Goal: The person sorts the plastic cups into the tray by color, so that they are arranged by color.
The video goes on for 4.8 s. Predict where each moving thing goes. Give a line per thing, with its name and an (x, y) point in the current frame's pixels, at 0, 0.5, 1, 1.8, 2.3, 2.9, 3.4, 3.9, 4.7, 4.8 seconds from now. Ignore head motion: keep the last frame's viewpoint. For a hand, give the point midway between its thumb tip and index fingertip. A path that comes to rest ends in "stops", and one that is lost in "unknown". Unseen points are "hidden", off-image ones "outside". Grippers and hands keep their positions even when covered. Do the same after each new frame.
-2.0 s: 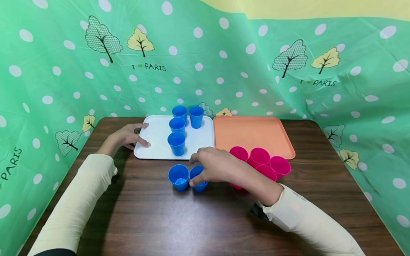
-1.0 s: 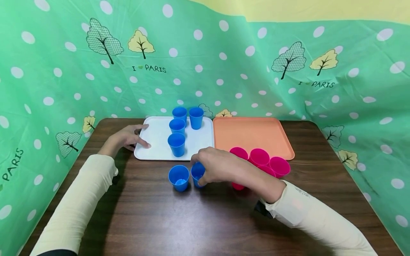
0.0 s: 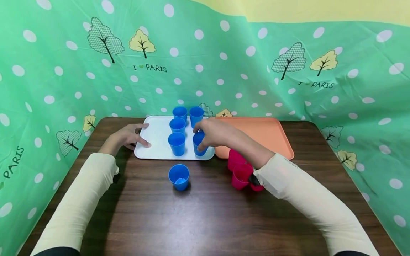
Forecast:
blue plastic cup: (200, 144) (198, 137) (195, 133) (196, 129) stops
right hand: (202, 142) (199, 133) (197, 129) (196, 125) (196, 124) (199, 124) (192, 132) (180, 149) (175, 172) (175, 174)

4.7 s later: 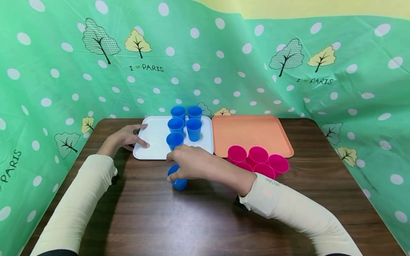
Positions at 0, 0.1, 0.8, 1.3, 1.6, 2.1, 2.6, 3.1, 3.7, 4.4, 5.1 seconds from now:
blue plastic cup: (178, 178) (178, 178) (177, 178) (181, 173) (186, 168) (192, 160) (196, 149) (194, 145) stops
right hand: (173, 172) (173, 174) (175, 179) (181, 172) (185, 168) (192, 160) (196, 148) (194, 143) (194, 143) (193, 141) (199, 138)

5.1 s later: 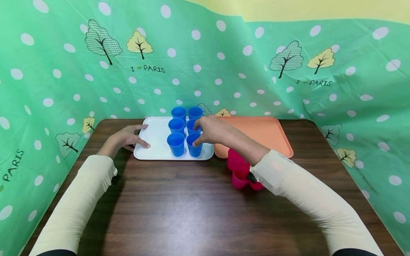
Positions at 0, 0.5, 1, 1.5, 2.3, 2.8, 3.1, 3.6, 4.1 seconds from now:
left hand: (152, 136) (153, 136) (150, 132) (143, 133) (142, 141) (149, 156) (157, 165) (175, 176) (198, 172)
right hand: (200, 138) (215, 135) (231, 132) (249, 130) (277, 135) (293, 137) (296, 141) (294, 148) (294, 148)

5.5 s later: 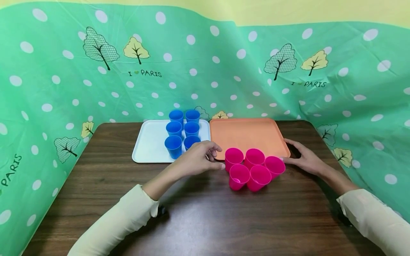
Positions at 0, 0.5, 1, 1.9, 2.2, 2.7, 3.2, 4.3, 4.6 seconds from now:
pink plastic cup: (233, 158) (233, 158) (235, 158) (235, 158) (235, 156) (235, 147) (232, 139) (231, 127) (230, 123)
left hand: (230, 160) (242, 152) (248, 155) (247, 157) (248, 155) (247, 144) (243, 136) (236, 129) (235, 128)

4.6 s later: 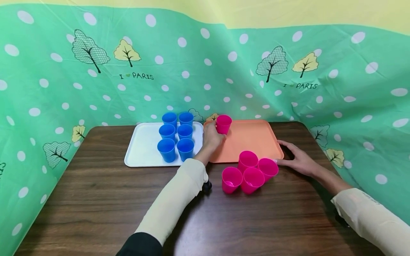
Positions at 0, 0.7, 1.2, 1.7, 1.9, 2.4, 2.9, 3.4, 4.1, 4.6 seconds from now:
left hand: (229, 130) (224, 126) (221, 126) (222, 129) (225, 131) (236, 132) (255, 142) (273, 155) (287, 171) (283, 175)

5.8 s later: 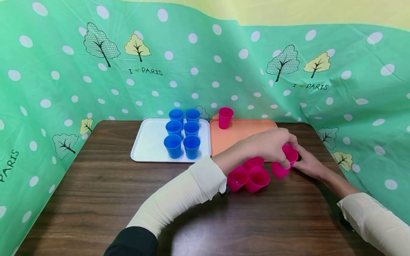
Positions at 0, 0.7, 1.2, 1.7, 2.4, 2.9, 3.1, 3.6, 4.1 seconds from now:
pink plastic cup: (284, 161) (270, 135) (247, 137) (246, 132) (244, 128) (244, 123) (242, 120) stops
left hand: (300, 160) (282, 133) (258, 136) (254, 133) (251, 138) (254, 140) (255, 137) (252, 140) (253, 140)

